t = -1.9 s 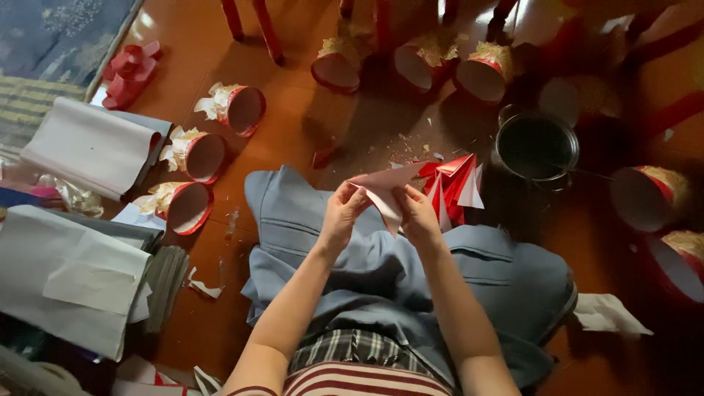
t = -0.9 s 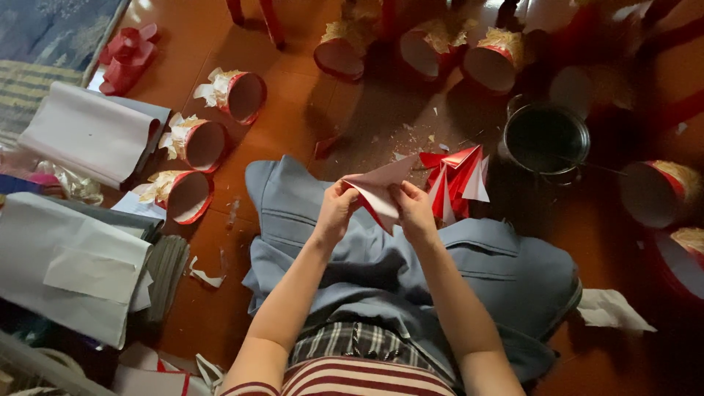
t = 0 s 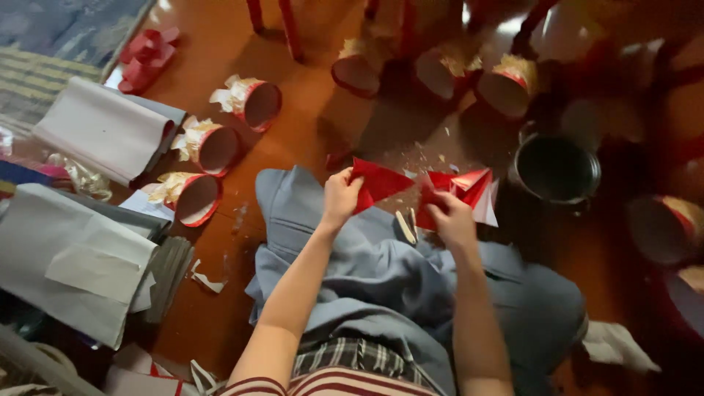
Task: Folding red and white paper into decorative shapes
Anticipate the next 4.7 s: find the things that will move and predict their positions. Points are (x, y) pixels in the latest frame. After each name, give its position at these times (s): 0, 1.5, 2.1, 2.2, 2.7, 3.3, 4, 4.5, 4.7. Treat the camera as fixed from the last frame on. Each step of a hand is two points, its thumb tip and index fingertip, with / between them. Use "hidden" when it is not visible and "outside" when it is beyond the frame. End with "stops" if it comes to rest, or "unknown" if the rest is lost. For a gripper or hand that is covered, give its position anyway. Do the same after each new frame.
red and white paper triangle: (433, 198) (402, 240) (395, 211) (394, 220) (387, 235) (399, 231) (394, 229) (408, 229) (425, 217)
red and white paper triangle: (377, 181) (399, 196) stops
left hand: (360, 177)/(364, 170) (400, 220)/(401, 223) (391, 226)/(393, 218) (382, 232)/(396, 208) (396, 231)/(404, 235) (404, 227)/(402, 242) (398, 215)/(398, 232) (401, 227)/(403, 224) (391, 242)/(393, 241)
right hand: (428, 204)/(430, 193) (414, 211)/(413, 210) (424, 213)/(424, 207) (424, 222)/(421, 210) (410, 230)/(397, 230) (410, 208)/(408, 206) (414, 209)/(412, 196) (418, 201)/(420, 207) (435, 195)/(437, 202)

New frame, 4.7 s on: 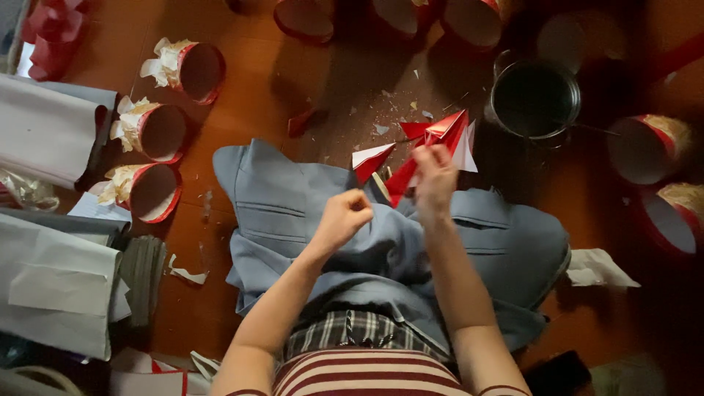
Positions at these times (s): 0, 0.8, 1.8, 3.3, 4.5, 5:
red and white paper triangle: (401, 179) (354, 153) (433, 140) (426, 142) stops
red and white paper triangle: (371, 160) (371, 160) (398, 141) (367, 165) (364, 214) (357, 214)
left hand: (369, 210)/(372, 208) (349, 155)/(344, 145) (392, 144)/(392, 141) (368, 174)/(362, 170) (339, 204)/(353, 200) (369, 194)/(373, 190)
right hand: (409, 153)/(413, 161) (369, 177)/(369, 171) (440, 150)/(446, 156) (392, 169)/(393, 161) (406, 198)/(397, 196) (395, 190)/(383, 197)

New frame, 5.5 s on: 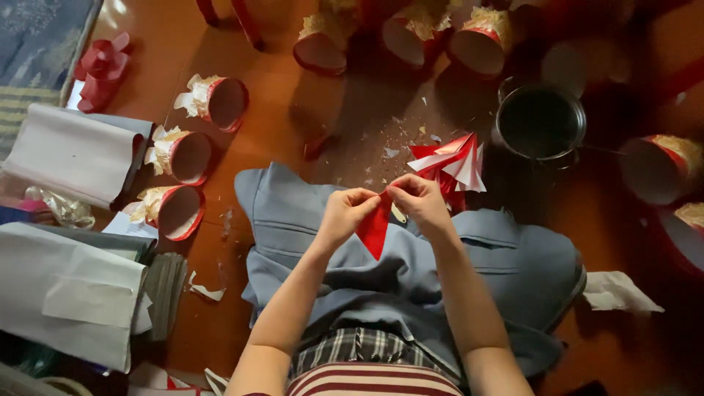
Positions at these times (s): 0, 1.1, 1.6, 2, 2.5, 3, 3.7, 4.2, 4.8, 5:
red and white paper triangle: (374, 225) (393, 210) (377, 198) (375, 224) (379, 212) (387, 209) (386, 198) (399, 213) (396, 215) (394, 220)
left hand: (378, 203)/(381, 199) (373, 208)/(374, 208) (372, 201)/(374, 198) (367, 239)/(380, 218) (384, 209)/(386, 222) (390, 206)/(391, 218) (384, 200)/(389, 210) (393, 211)/(394, 207) (391, 211)/(391, 211) (388, 220)/(389, 220)
right hand: (388, 190)/(388, 189) (406, 182)/(412, 183) (404, 200)/(403, 189) (407, 212)/(401, 210) (395, 201)/(385, 175) (392, 187)/(394, 187) (382, 197)/(384, 191) (403, 182)/(407, 186) (400, 181)/(402, 182) (434, 166)/(435, 165)

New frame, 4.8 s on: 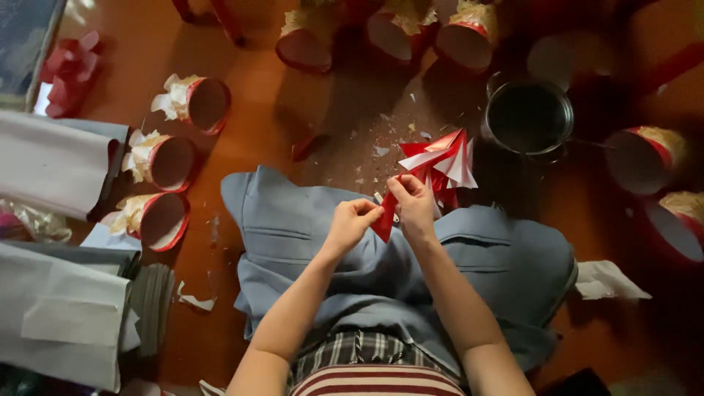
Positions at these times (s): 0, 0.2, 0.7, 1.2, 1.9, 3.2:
red and white paper triangle: (386, 216) (384, 220) (366, 177) (364, 178) (367, 188) (368, 204)
left hand: (381, 211)/(381, 212) (379, 221)/(380, 220) (360, 176)/(367, 176) (358, 179)/(361, 177) (353, 197)/(366, 184) (366, 205)/(367, 191)
right hand: (389, 181)/(391, 181) (422, 164)/(424, 164) (379, 196)/(381, 191) (378, 201)/(377, 194) (410, 194)/(417, 151) (382, 201)/(384, 198)

